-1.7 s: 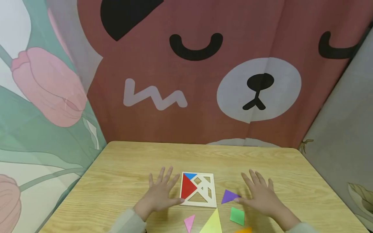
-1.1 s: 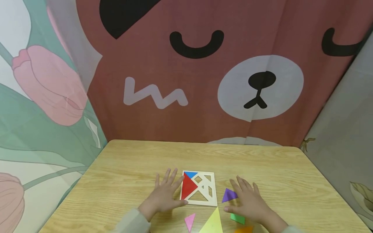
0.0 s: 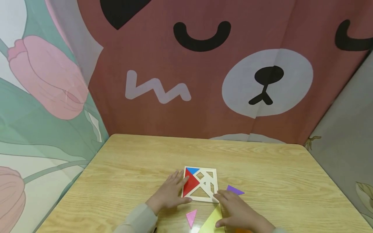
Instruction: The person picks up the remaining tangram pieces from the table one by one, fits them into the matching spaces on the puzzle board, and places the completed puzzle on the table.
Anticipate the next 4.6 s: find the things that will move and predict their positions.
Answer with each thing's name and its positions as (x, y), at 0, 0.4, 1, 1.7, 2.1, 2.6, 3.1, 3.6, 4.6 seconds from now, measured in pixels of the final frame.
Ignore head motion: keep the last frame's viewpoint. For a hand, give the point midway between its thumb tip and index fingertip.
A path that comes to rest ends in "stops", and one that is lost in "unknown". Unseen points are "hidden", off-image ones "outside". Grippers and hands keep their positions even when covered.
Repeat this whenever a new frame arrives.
large yellow triangle tangram piece: (214, 221) (214, 221) (211, 223) (210, 223) (211, 224) (214, 225) (218, 222) (219, 217) (213, 201)
right hand: (216, 210) (212, 216) (210, 224) (212, 225) (213, 228) (211, 224) (212, 218) (209, 204) (221, 190)

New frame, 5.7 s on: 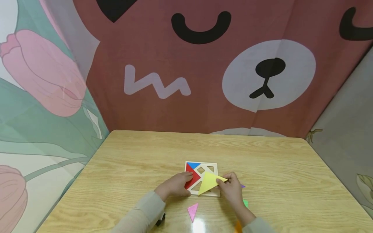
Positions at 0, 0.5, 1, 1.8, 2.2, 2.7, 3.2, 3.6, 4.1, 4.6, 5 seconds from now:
large yellow triangle tangram piece: (209, 182) (207, 179) (205, 179) (203, 181) (203, 182) (202, 183) (203, 183) (202, 184) stops
right hand: (221, 180) (218, 180) (216, 179) (212, 181) (212, 182) (210, 181) (211, 183) (210, 181) (207, 181) stops

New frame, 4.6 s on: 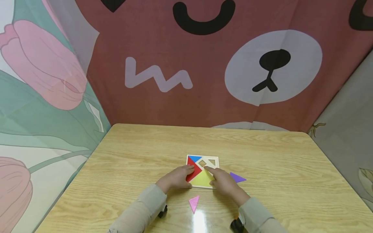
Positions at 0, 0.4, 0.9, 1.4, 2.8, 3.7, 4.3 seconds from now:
right hand: (209, 175) (208, 176) (207, 178) (206, 178) (204, 176) (212, 181) (219, 188)

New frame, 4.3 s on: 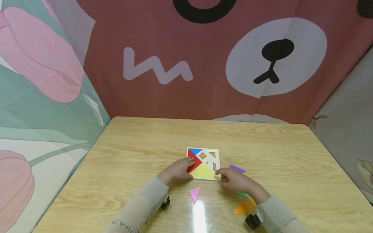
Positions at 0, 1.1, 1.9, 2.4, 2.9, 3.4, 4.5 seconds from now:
orange parallelogram tangram piece: (245, 207) (245, 207) (245, 207) (239, 204) (241, 203) (243, 206) (238, 197)
right hand: (219, 181) (236, 200) (240, 206) (241, 206) (245, 206) (244, 206) (236, 190)

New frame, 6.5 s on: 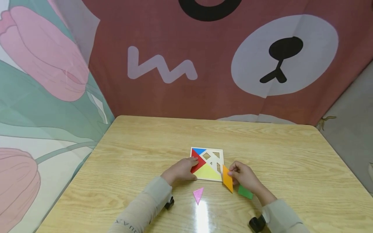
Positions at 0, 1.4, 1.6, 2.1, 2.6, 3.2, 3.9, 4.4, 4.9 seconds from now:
orange parallelogram tangram piece: (228, 179) (224, 168) (223, 166) (221, 166) stops
right hand: (231, 173) (229, 163) (228, 161) (226, 161) (224, 161) (222, 163) (222, 166) (231, 169) (239, 179)

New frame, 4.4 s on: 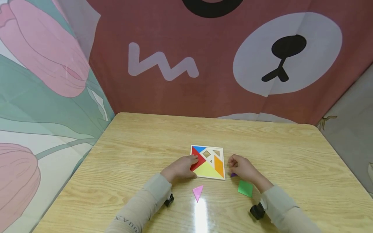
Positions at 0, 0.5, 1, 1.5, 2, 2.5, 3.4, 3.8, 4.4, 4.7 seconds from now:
green square tangram piece: (245, 188) (245, 188) (245, 188) (245, 188) (244, 188) (244, 188) (242, 184) (240, 180) (234, 175) (230, 172)
right hand: (231, 167) (239, 177) (243, 184) (244, 188) (245, 190) (245, 190) (245, 181) (244, 176) (239, 171) (234, 168)

